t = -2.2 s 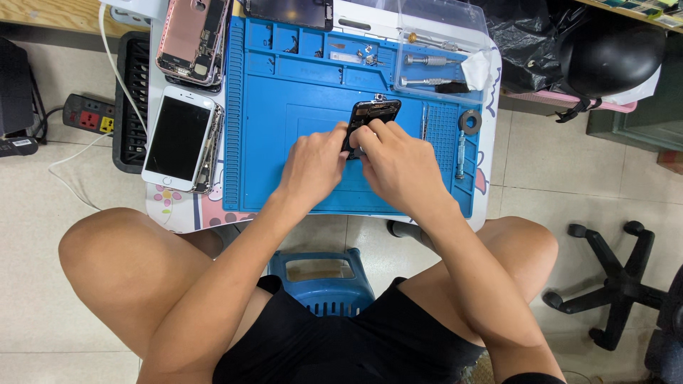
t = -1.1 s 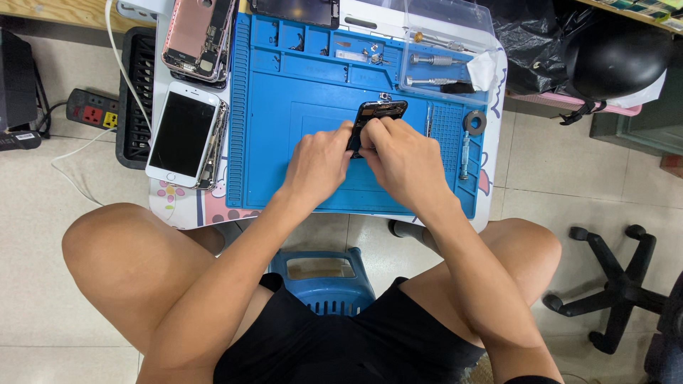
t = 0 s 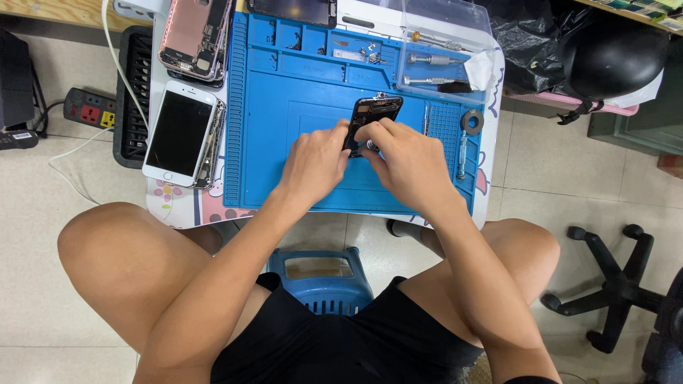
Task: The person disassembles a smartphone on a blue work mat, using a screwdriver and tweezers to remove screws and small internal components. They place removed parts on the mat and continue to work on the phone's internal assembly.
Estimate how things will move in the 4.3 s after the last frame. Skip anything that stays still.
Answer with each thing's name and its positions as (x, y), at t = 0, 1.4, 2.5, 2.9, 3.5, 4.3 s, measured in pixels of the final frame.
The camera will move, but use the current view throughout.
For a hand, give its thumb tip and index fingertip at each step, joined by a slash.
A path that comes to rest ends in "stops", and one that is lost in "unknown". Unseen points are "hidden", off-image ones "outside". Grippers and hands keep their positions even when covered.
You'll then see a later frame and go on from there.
metal tweezers: (426, 118) (426, 118) (427, 114) (421, 152) (429, 146) (387, 157)
blue and silver precision screwdriver: (369, 145) (483, 150) hidden hidden (471, 155) (471, 155)
right hand: (368, 151)/(360, 142) (478, 156)/(484, 145) (422, 135)/(418, 132) (424, 157)/(414, 155) (414, 147)/(414, 144) (372, 154)/(372, 158)

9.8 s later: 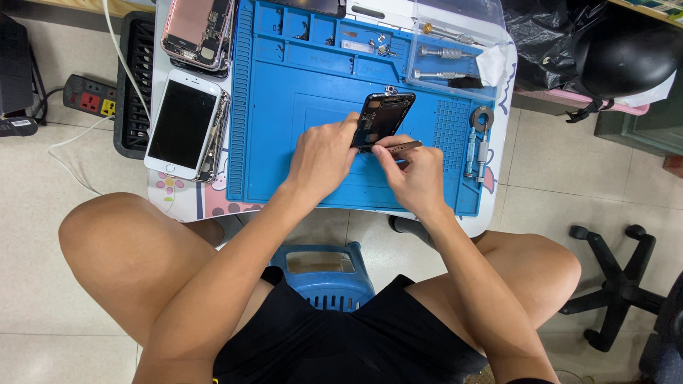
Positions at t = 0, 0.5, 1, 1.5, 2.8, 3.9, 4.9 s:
black opened phone chassis: (382, 121) (381, 120) (369, 119) (371, 162) (358, 156) (370, 150) (370, 150)
metal tweezers: (397, 147) (399, 146) (439, 126) (427, 111) (414, 107) (400, 109) (407, 102)
tiny metal phone component: hidden hidden (388, 134) (381, 109) (368, 111) (358, 118) hidden
left hand: (352, 150)/(356, 115) (352, 150)/(355, 117) (359, 161)/(354, 138) (343, 182)/(347, 148) (339, 138)/(344, 137) (354, 116)/(361, 113) (352, 114)/(360, 112)
right hand: (379, 146)/(376, 147) (378, 144)/(375, 150) (413, 124)/(408, 126) (407, 105)/(402, 106) (393, 102)/(391, 102) (383, 105)/(379, 110) (387, 98)/(385, 103)

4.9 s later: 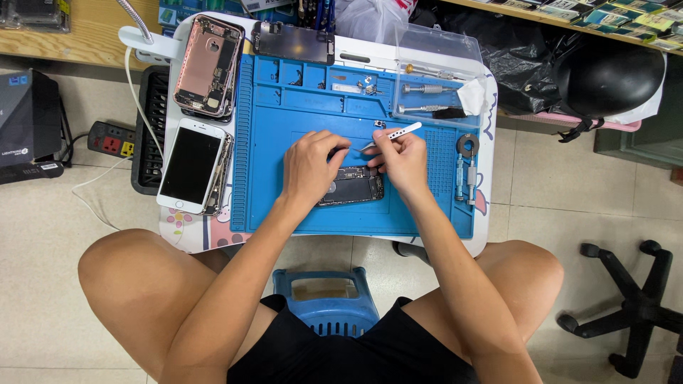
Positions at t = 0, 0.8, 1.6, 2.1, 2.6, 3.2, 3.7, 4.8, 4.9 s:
metal tweezers: (393, 135) (395, 133) (397, 134) (369, 148) (371, 151) (391, 137) stops
tiny metal phone component: hidden (347, 135) (352, 137) (362, 128) (362, 128) (362, 128) (360, 128) (365, 127) (365, 126)
left hand: (343, 149)/(349, 147) (344, 137)/(348, 128) (350, 139)/(355, 130) (348, 154)/(351, 139) (351, 156)/(352, 141) (371, 157)/(361, 138) (370, 157)/(358, 132) (370, 155)/(361, 126) (369, 156)/(361, 125)

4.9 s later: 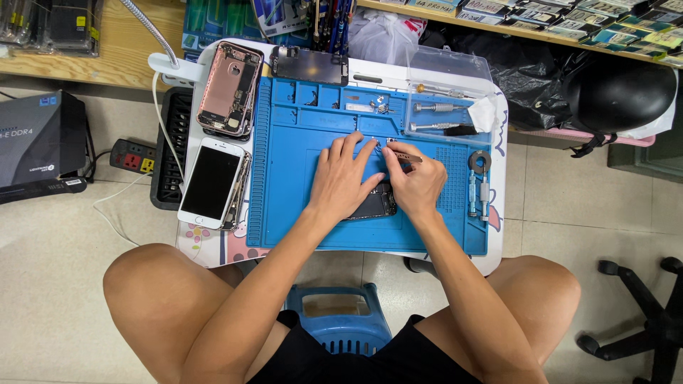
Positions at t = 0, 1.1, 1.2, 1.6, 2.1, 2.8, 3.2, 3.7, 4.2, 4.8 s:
metal tweezers: (401, 156) (406, 154) (405, 154) (404, 151) (408, 151) (413, 149) stops

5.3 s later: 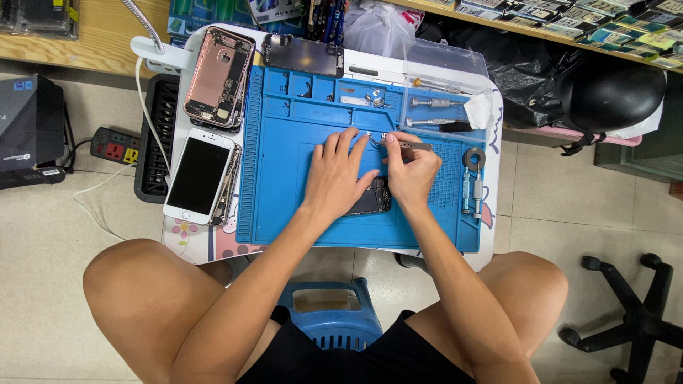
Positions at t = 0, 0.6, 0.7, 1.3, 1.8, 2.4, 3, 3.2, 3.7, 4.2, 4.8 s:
metal tweezers: (408, 145) (413, 145) (416, 144) (394, 172) (388, 173) (413, 151) (404, 142) stops
left hand: (377, 171)/(366, 138) (377, 172)/(366, 139) (373, 176)/(364, 143) (348, 208)/(349, 177) stops
right hand: (393, 137)/(389, 136) (398, 137)/(394, 135) (399, 138)/(394, 138) (380, 171)/(376, 167) (377, 172)/(372, 170) (393, 146)/(390, 144) (388, 136)/(386, 132) stops

